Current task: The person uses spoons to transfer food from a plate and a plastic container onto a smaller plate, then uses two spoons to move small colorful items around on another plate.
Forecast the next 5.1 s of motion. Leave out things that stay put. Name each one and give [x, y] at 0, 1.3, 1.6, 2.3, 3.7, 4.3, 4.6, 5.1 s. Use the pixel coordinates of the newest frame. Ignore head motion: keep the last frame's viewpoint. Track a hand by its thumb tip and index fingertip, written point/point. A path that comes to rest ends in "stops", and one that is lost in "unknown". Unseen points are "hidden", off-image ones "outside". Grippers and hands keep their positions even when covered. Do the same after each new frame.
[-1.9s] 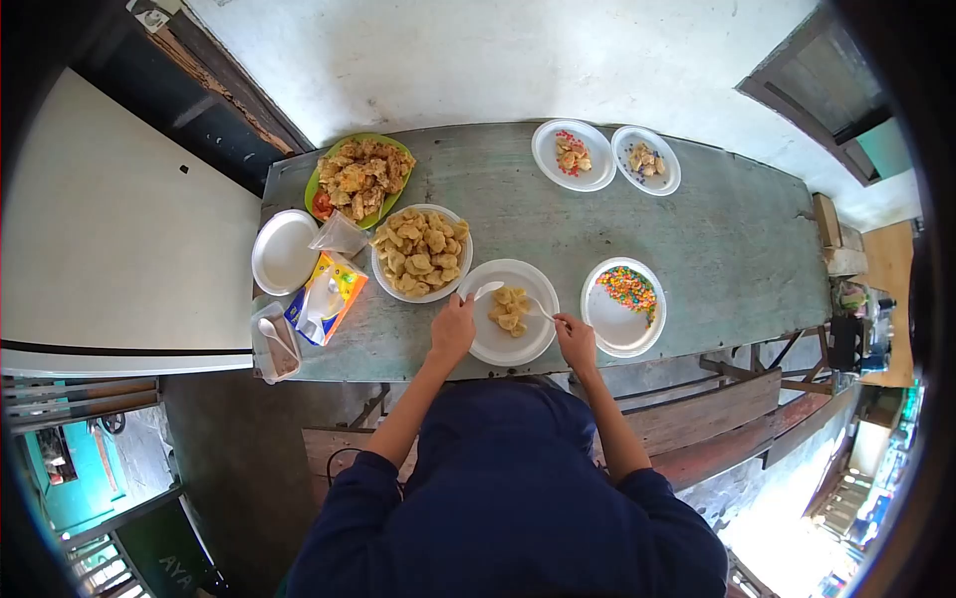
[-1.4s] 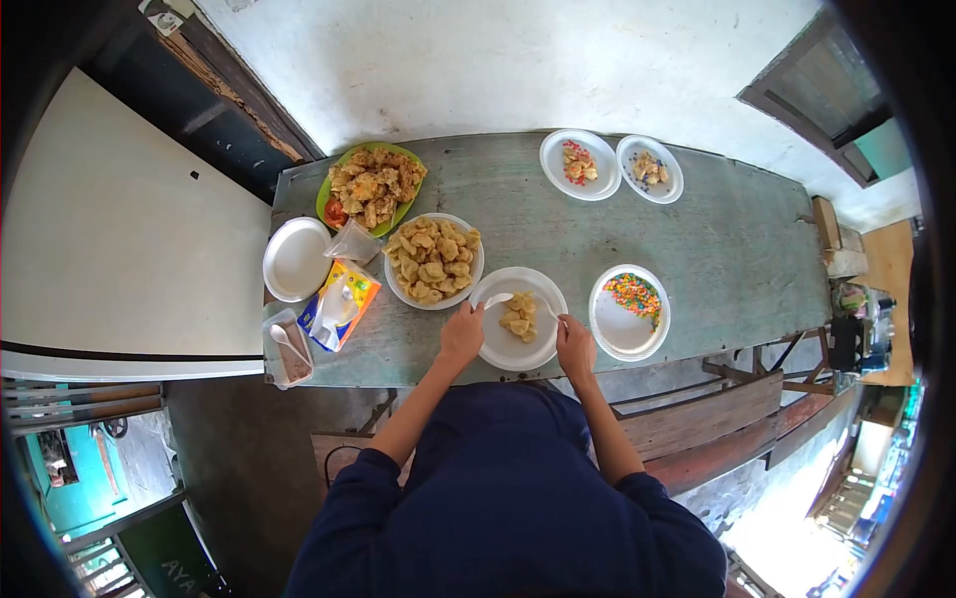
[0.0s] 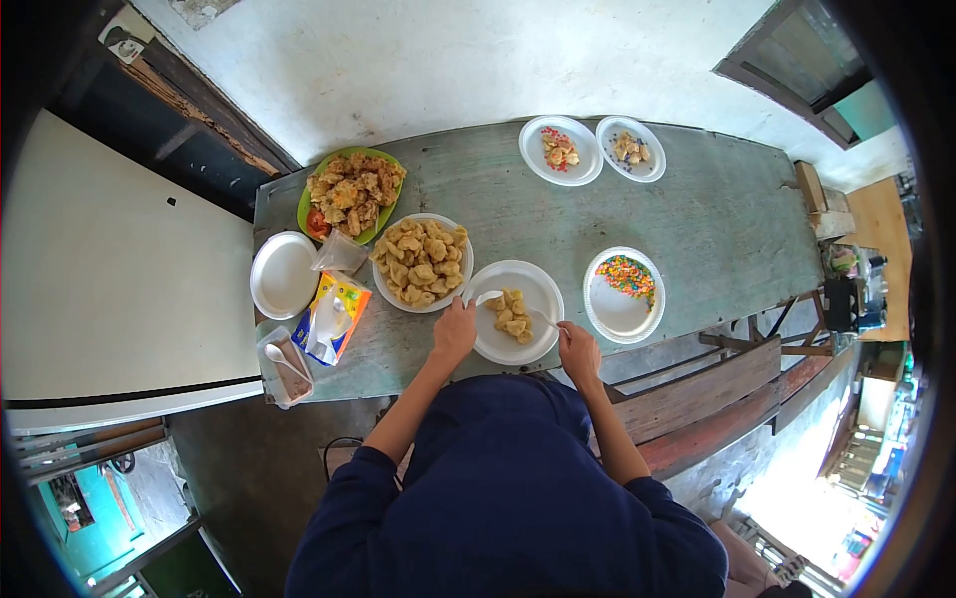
white plastic spoon: [485, 296] [491, 324] [478, 322] [486, 329] [471, 310] [474, 300] stops
white plastic spoon: [544, 320] [536, 330] [541, 338] hidden [546, 322] [523, 294] [528, 293] [535, 293]
left hand: [467, 319]/[469, 303] [471, 342]/[476, 330] [460, 342]/[464, 329] [465, 347]/[471, 335] [455, 331]/[457, 319] [460, 318]/[459, 306] stops

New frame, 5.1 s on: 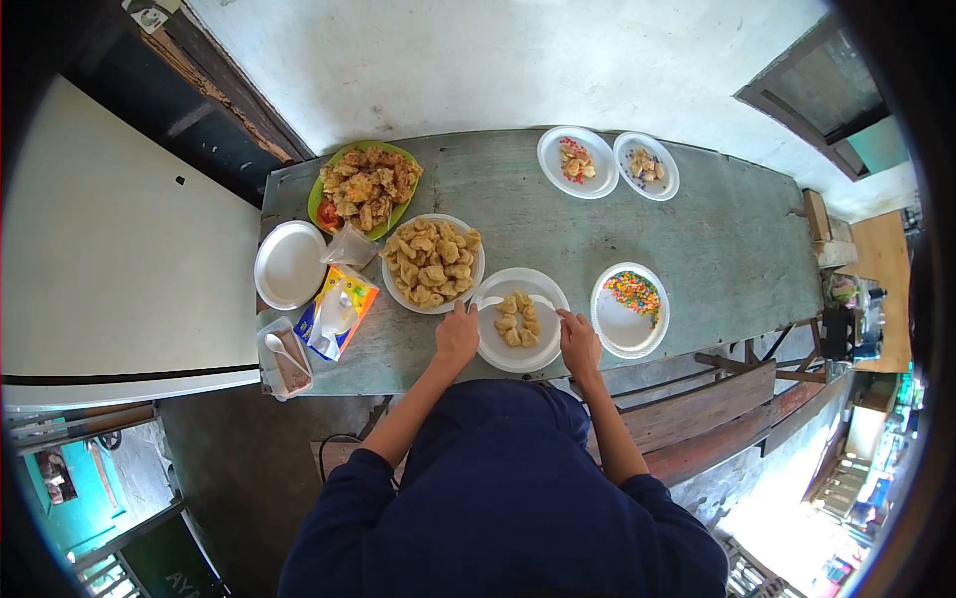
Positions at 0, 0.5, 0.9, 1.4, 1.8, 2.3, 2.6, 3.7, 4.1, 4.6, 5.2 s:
white plastic spoon: [487, 302] [423, 285] [403, 284] [405, 286] [413, 288] [498, 313] [502, 317] [427, 310] [391, 278] [392, 290] [394, 288]
white plastic spoon: [545, 303] [470, 286] [463, 279] [451, 285] [463, 285] [538, 314] [539, 316] [472, 287] [445, 269] [430, 280] [430, 279]
golden fried food piece: hidden hidden hidden [432, 278] [444, 279] [522, 302] [522, 302] hidden hidden hidden hidden
left hand: [470, 321]/[470, 307] [413, 318]/[413, 298] [393, 316]/[391, 299] [396, 317]/[394, 300] [402, 319]/[401, 300] [477, 333]/[482, 317] [483, 335]/[487, 321] [428, 325]/[430, 309] [382, 307]/[378, 291] [384, 316]/[379, 302] [389, 315]/[386, 307]
right hand: [564, 322]/[560, 312] [493, 294]/[492, 288] [483, 280]/[486, 280] [468, 284]/[471, 284] [483, 292]/[480, 290] [554, 320]/[552, 317] [553, 325]/[553, 321] [496, 291]/[499, 288] [464, 266]/[467, 266] [451, 277]/[455, 281] [448, 279]/[450, 281]

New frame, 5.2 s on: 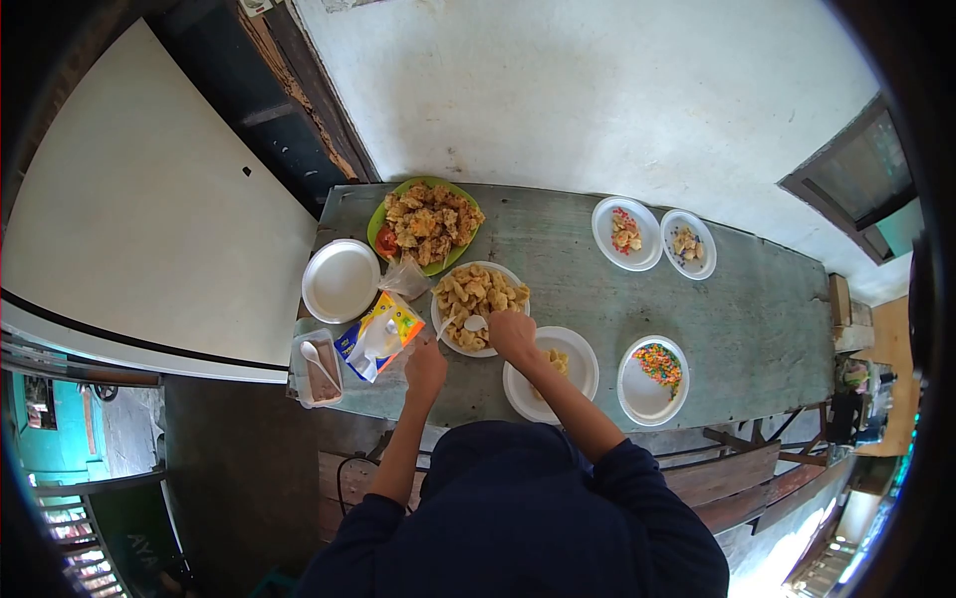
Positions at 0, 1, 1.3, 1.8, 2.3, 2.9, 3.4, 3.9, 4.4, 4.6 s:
white plastic spoon: [444, 326] [478, 332] [513, 360] [527, 392] [528, 391] [532, 388] [539, 361] [547, 349] [534, 340] [524, 350]
white plastic spoon: [480, 324] [511, 335] [567, 369] [574, 393] [580, 391] [581, 389] [586, 398] [576, 402] [588, 398] [587, 397]
golden fried food piece: hidden [498, 326] [550, 355] [558, 364] hidden hidden hidden hidden hidden hidden
left hand: [434, 350]/[432, 342] [463, 360]/[464, 343] [493, 378]/[498, 363] [506, 402]/[511, 395] [507, 403]/[511, 395] [511, 400]/[516, 392] [516, 379]/[522, 366] [527, 359]/[535, 346] [511, 358]/[519, 343] [503, 364]/[509, 351]
right hand: [497, 327]/[498, 330] [531, 344]/[528, 341] [580, 378]/[577, 374] [583, 406]/[583, 403] [589, 405]/[590, 401] [589, 404]/[590, 401] [598, 410]/[600, 410] [589, 414]/[591, 413] [599, 412]/[601, 411] [598, 410]/[601, 410]

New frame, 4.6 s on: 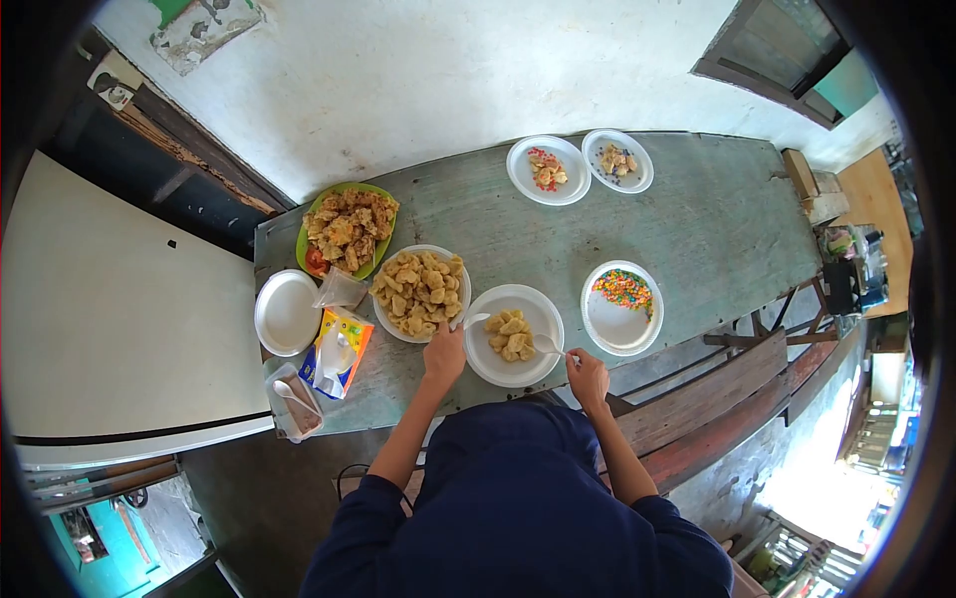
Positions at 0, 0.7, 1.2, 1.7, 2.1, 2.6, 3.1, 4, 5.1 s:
white plastic spoon: [472, 320] [454, 323] [405, 331] [415, 303] [411, 300] [407, 307] stops
white plastic spoon: [550, 347] [502, 338] [433, 322] [433, 300] [433, 283] [413, 291] [409, 301] hidden hidden
clear plastic container of brown powder: [294, 402] [294, 402] [294, 402] [294, 402] [294, 402] [294, 402] [294, 402] [295, 403] [306, 370]
powder-dusted white plastic spoon: [291, 395] [291, 395] [291, 395] [291, 395] [291, 395] [291, 395] [291, 395] [287, 390] [300, 373]
left hand: [456, 340]/[459, 325] [443, 344]/[449, 341] [394, 355]/[395, 349] [399, 329]/[397, 312] [393, 331]/[391, 312] [368, 405]/[359, 392] [342, 446]/[325, 439] [277, 406]/[276, 407] [280, 375]/[282, 370]
right hand: [569, 356]/[572, 355] [531, 342]/[527, 347] [469, 322]/[467, 323] [467, 311]/[467, 310] [464, 299]/[463, 290] [429, 320]/[428, 292] [421, 388]/[410, 364] [291, 399]/[298, 391] [312, 391]/[313, 372]

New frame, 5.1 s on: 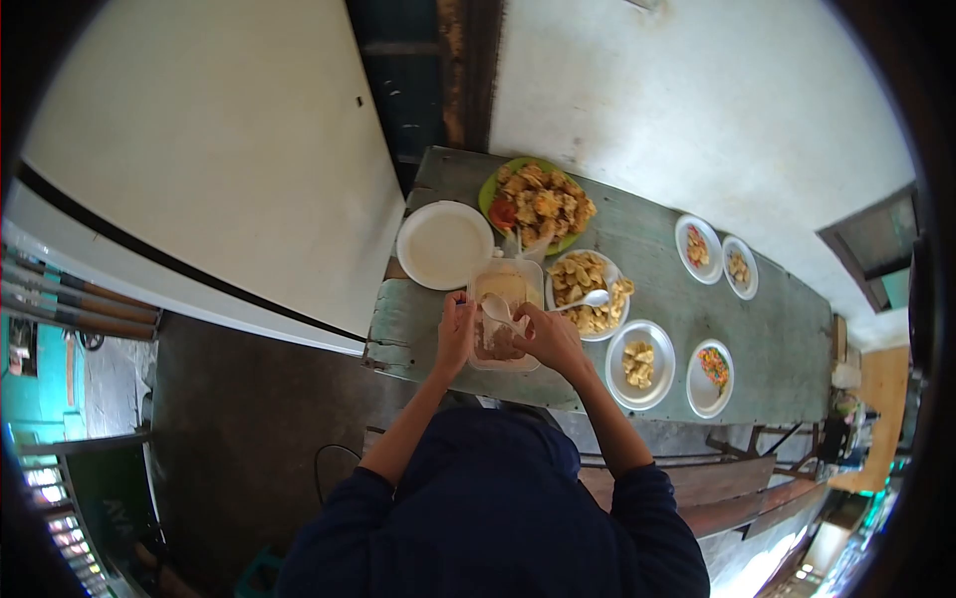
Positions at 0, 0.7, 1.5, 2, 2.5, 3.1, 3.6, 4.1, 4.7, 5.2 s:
clear plastic container of brown powder: [505, 314] [616, 339] [635, 342] [616, 331] [611, 327] [616, 311] [599, 303] [617, 326] [625, 343] [627, 344]
powder-dusted white plastic spoon: [502, 314] [646, 353] [641, 368] [651, 362] [645, 358] [647, 337] [649, 340] [659, 359] [651, 385] [679, 394]
left hand: [473, 305]/[470, 301] [594, 322]/[592, 319] [615, 335]/[611, 321] [589, 325]/[586, 312] [588, 324]/[587, 311] [592, 300]/[592, 299] [574, 297]/[570, 293] [592, 323]/[586, 311] [607, 336]/[599, 328] [612, 337]/[603, 334]
right hand: [515, 338]/[521, 319] [659, 378]/[663, 364] [672, 394]/[668, 382] [670, 386]/[668, 374] [667, 379]/[665, 369] [674, 359]/[673, 347] [673, 349]/[666, 345] [668, 368]/[669, 366] [685, 402]/[673, 398] [703, 425]/[693, 416]

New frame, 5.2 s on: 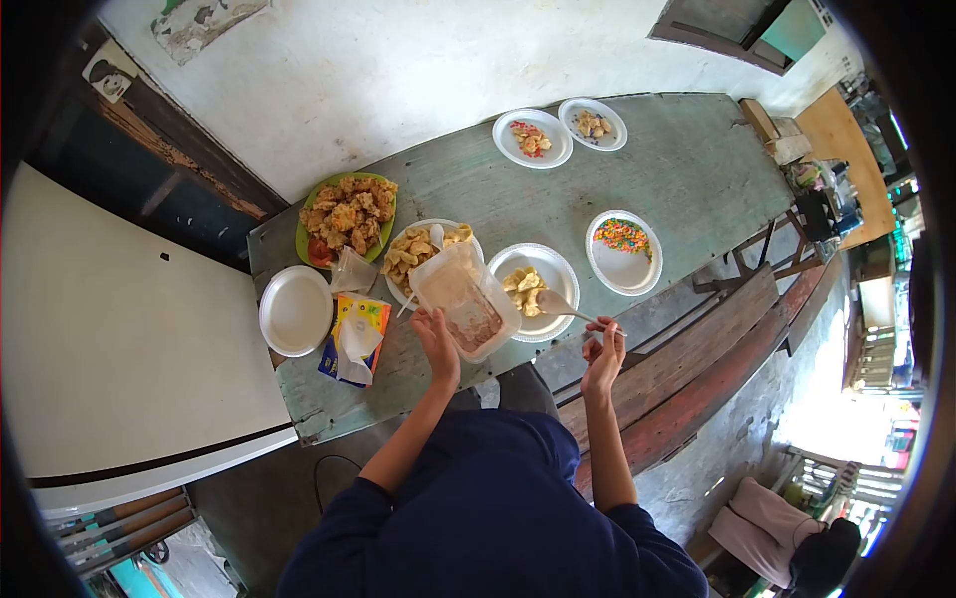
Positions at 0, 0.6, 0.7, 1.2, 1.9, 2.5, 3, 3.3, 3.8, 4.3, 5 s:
clear plastic container of brown powder: [465, 300] [452, 280] [451, 279] [443, 269] [429, 259] [446, 266] [490, 276] [492, 280] [468, 283] [468, 282] [490, 262]
powder-dusted white plastic spoon: [565, 308] [572, 297] [574, 294] [561, 278] [544, 271] [554, 273] [538, 300] [542, 306] [572, 285] [553, 278] [537, 285]
left hand: [434, 310]/[432, 309] [425, 294]/[418, 293] [424, 293]/[418, 293] [417, 282]/[409, 283] [402, 273]/[398, 274] [417, 278]/[413, 279] [456, 286]/[450, 280] [460, 290]/[454, 286] [443, 295]/[435, 292] [440, 294]/[433, 291] [461, 273]/[455, 269]
right hand: [614, 323]/[598, 319] [617, 302]/[603, 302] [614, 300]/[601, 300] [605, 280]/[591, 281] [586, 270]/[574, 270] [589, 280]/[578, 280] [566, 296]/[559, 300] [588, 296]/[573, 301] [608, 292]/[595, 291] [585, 288]/[575, 284] [577, 276]/[563, 282]

